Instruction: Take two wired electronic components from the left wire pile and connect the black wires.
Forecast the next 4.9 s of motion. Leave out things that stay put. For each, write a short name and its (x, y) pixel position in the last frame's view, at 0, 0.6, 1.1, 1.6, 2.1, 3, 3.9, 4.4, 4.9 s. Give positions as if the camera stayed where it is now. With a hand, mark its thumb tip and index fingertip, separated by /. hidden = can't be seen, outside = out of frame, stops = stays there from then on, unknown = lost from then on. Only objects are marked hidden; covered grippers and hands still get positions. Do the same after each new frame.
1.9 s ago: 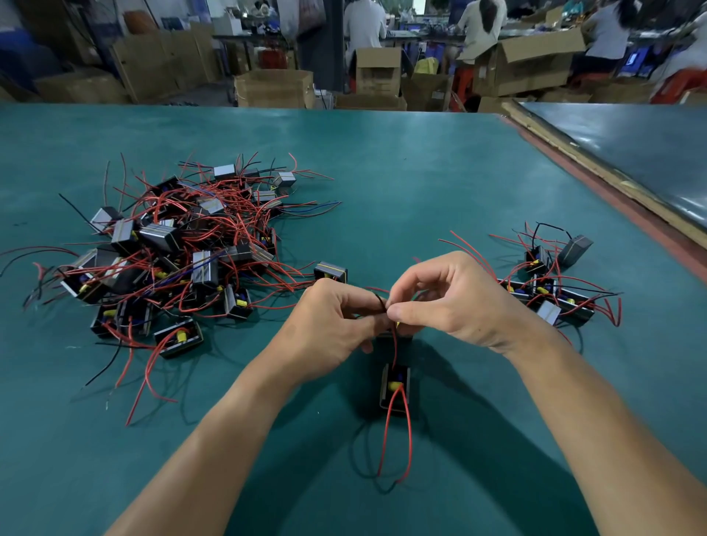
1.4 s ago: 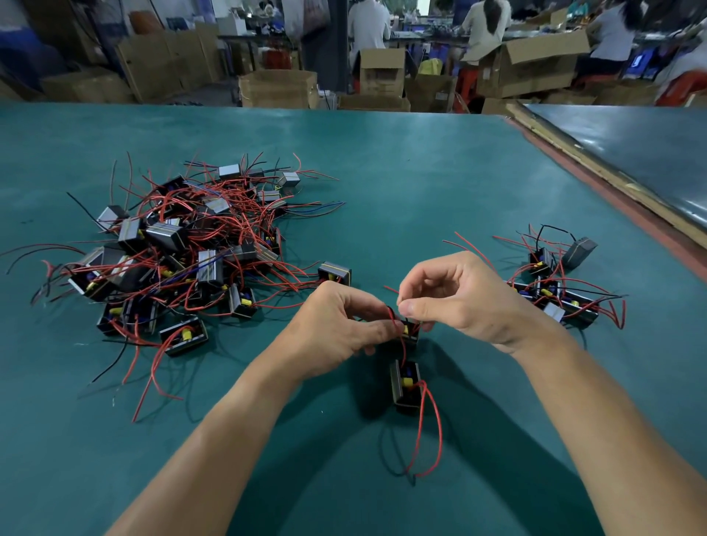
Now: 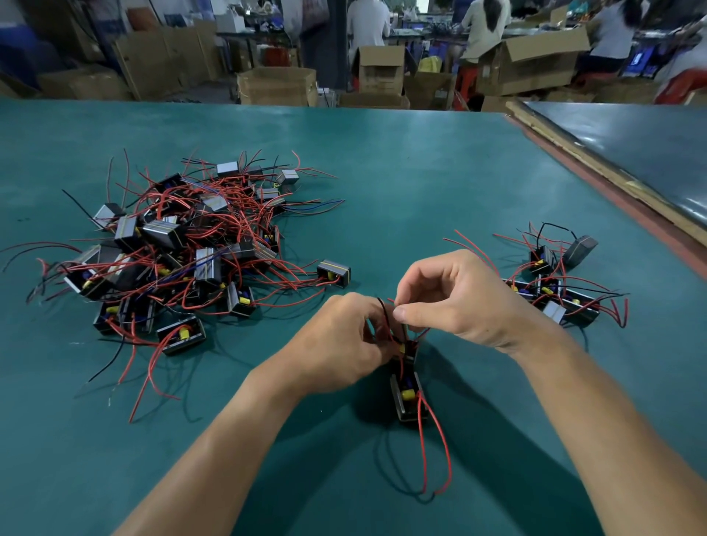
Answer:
black wired module with yellow part: (407, 396) (407, 395) (400, 395) (399, 375) (398, 383) (399, 373) (393, 365) (396, 362) (395, 371)
black wired module with yellow part: (408, 350) (392, 325) (398, 325) (403, 325) (406, 329) (405, 337) (375, 283) hidden hidden
left hand: (396, 343)/(406, 341) (362, 318)/(383, 319) (375, 311)/(394, 310) (396, 311)/(400, 331) (405, 320)/(414, 325) (409, 305)/(410, 326) (395, 302)/(400, 310) (398, 298)/(408, 300) (398, 306)/(399, 298)
right hand: (392, 315)/(399, 311) (391, 312)/(398, 312) (388, 310)/(393, 309) (395, 299)/(399, 297) (399, 299)/(405, 300) (396, 294)/(402, 296) (393, 296)/(398, 295) (400, 289)/(406, 289) (398, 288)/(403, 286)

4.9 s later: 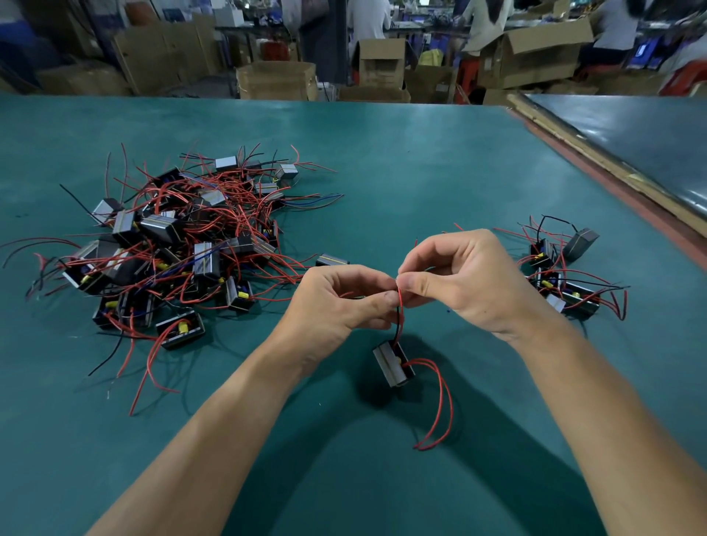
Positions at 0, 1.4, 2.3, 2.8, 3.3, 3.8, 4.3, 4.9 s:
black wired module with yellow part: (393, 364) (367, 366) (363, 371) (368, 369) (368, 365) (366, 365) (347, 366) (346, 378)
left hand: (396, 299)/(398, 292) (393, 306)/(397, 296) (389, 311)/(391, 301) (389, 310)/(384, 301) (386, 306)/(382, 297) (381, 292)/(386, 298) (390, 302)/(387, 306) (393, 313)/(396, 313)
right hand: (397, 282)/(402, 279) (393, 295)/(405, 304) (390, 304)/(395, 317) (388, 299)/(392, 297) (395, 280)/(396, 291) (394, 289)/(395, 295) (392, 288)/(391, 298) (401, 311)/(404, 325)

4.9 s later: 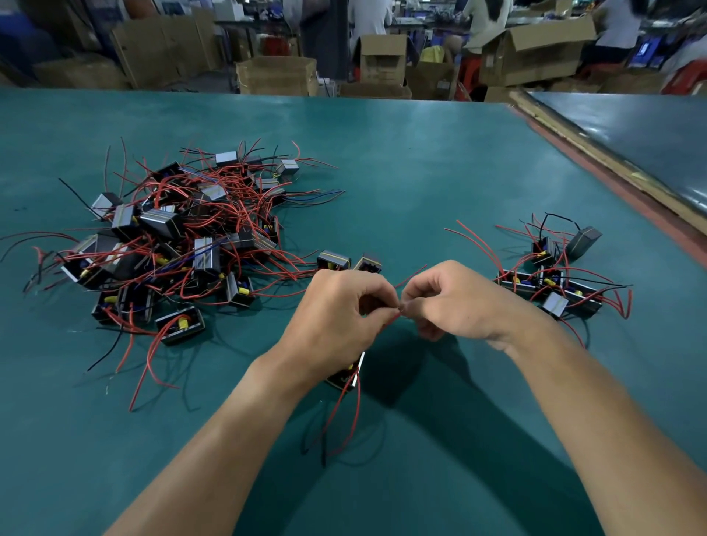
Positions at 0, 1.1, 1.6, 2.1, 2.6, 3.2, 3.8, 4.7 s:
black wired module with yellow part: (347, 375) (347, 365) (357, 355) (365, 342) (391, 322) (413, 340) (405, 340) (406, 338)
black wired module with yellow part: (368, 266) hidden (362, 293) (353, 282) (344, 271) hidden hidden hidden
left hand: (395, 310)/(398, 310) (383, 300)/(381, 290) (385, 302)/(385, 282) (373, 295)/(374, 270) (354, 278)/(352, 260) (356, 290)/(371, 283) (382, 283)/(391, 285) (398, 292)/(404, 292)
right hand: (402, 308)/(405, 322) (396, 304)/(403, 315) (395, 282)/(401, 276) (401, 280)/(405, 288) (414, 258)/(415, 268) (411, 267)/(413, 279) (403, 275)/(405, 285) (397, 280)/(405, 281)

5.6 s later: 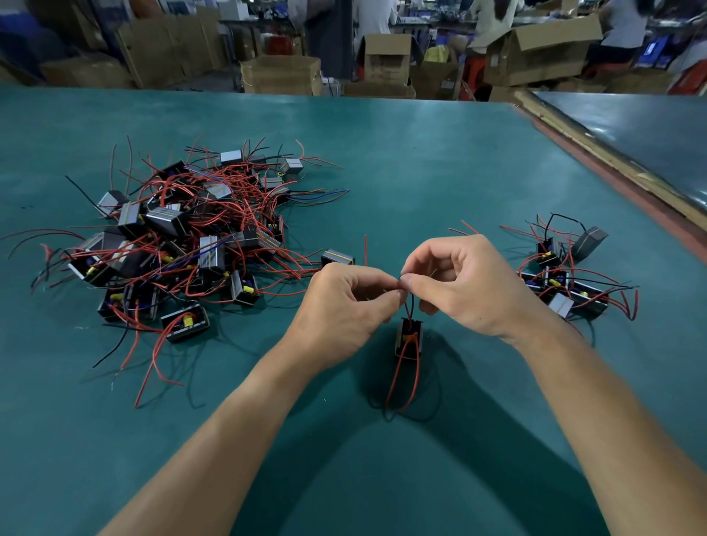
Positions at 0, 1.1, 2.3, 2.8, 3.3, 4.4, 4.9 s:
black wired module with yellow part: (409, 338) (409, 340) (408, 340) (407, 341) (397, 350) (388, 350) (389, 353)
left hand: (399, 289)/(404, 298) (411, 301)/(390, 314) (403, 287)/(392, 308) (403, 290)/(398, 309) (395, 291)/(398, 310) (389, 283)/(394, 308) (403, 291)/(389, 313)
right hand: (402, 278)/(407, 284) (398, 282)/(394, 288) (402, 279)/(405, 291) (405, 280)/(411, 301) (400, 284)/(401, 292) (397, 276)/(390, 275) (403, 285)/(412, 300)

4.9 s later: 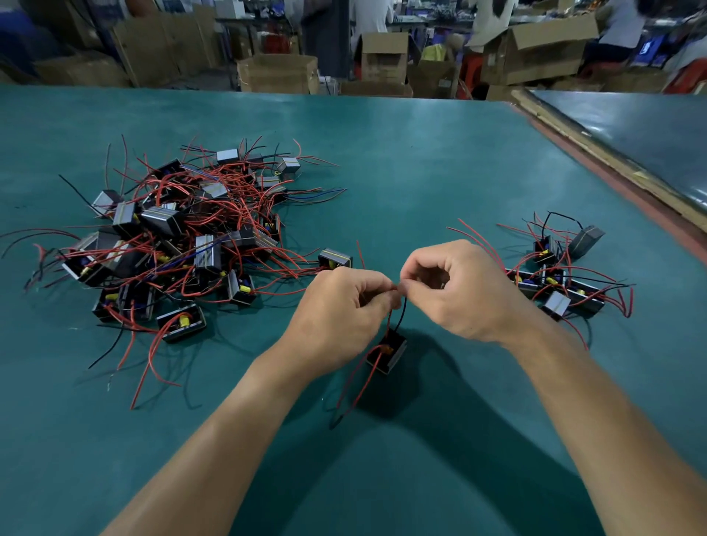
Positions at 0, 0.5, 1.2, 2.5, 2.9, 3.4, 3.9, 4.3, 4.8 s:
black wired module with yellow part: (387, 351) (389, 352) (388, 356) (374, 355) (374, 359) (373, 361) (375, 361) (373, 354) (372, 355)
left hand: (400, 290)/(387, 312) (395, 290)/(392, 312) (395, 291)/(395, 316) (388, 289)/(388, 313) (390, 298)/(387, 318) (394, 295)/(392, 319) (391, 291)/(385, 311) (380, 287)/(383, 311) (392, 288)/(383, 306)
right hand: (400, 284)/(409, 299) (400, 282)/(402, 290) (403, 286)/(395, 292) (395, 285)/(398, 289) (390, 289)/(390, 290) (394, 288)/(396, 297) (399, 283)/(404, 302) (390, 287)/(395, 293) (401, 293)/(408, 307)

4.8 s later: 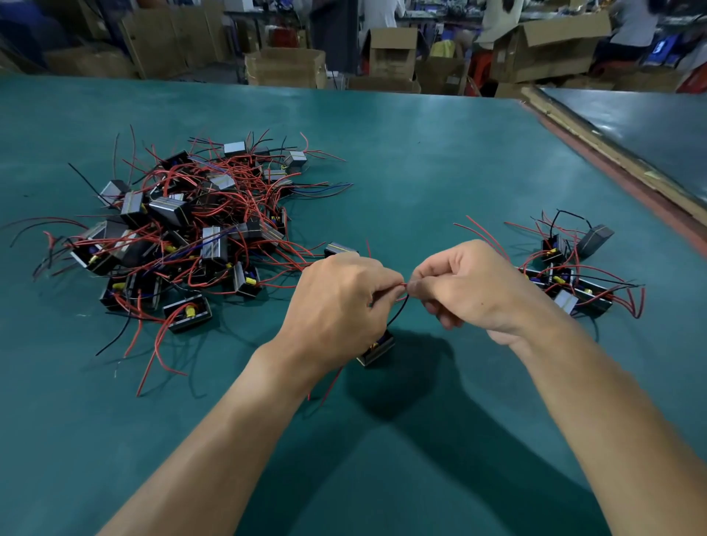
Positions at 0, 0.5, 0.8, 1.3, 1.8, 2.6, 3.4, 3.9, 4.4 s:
black wired module with yellow part: (377, 349) (384, 341) (383, 331) (383, 333) (386, 335) (393, 321) (405, 318) (403, 321) (387, 351)
left hand: (398, 282)/(389, 301) (398, 275)/(383, 298) (393, 265)/(397, 281) (391, 271)/(396, 287) (397, 274)/(383, 297) (386, 249)/(390, 260) (402, 272)/(405, 278) (400, 281)/(411, 288) (404, 289)/(411, 297)
right hand: (407, 288)/(414, 301) (411, 279)/(417, 288) (408, 264)/(408, 273) (403, 266)/(403, 278) (403, 278)/(413, 291) (371, 287)/(386, 299) (407, 258)/(402, 263) (412, 276)/(407, 282) (407, 283)/(410, 290)

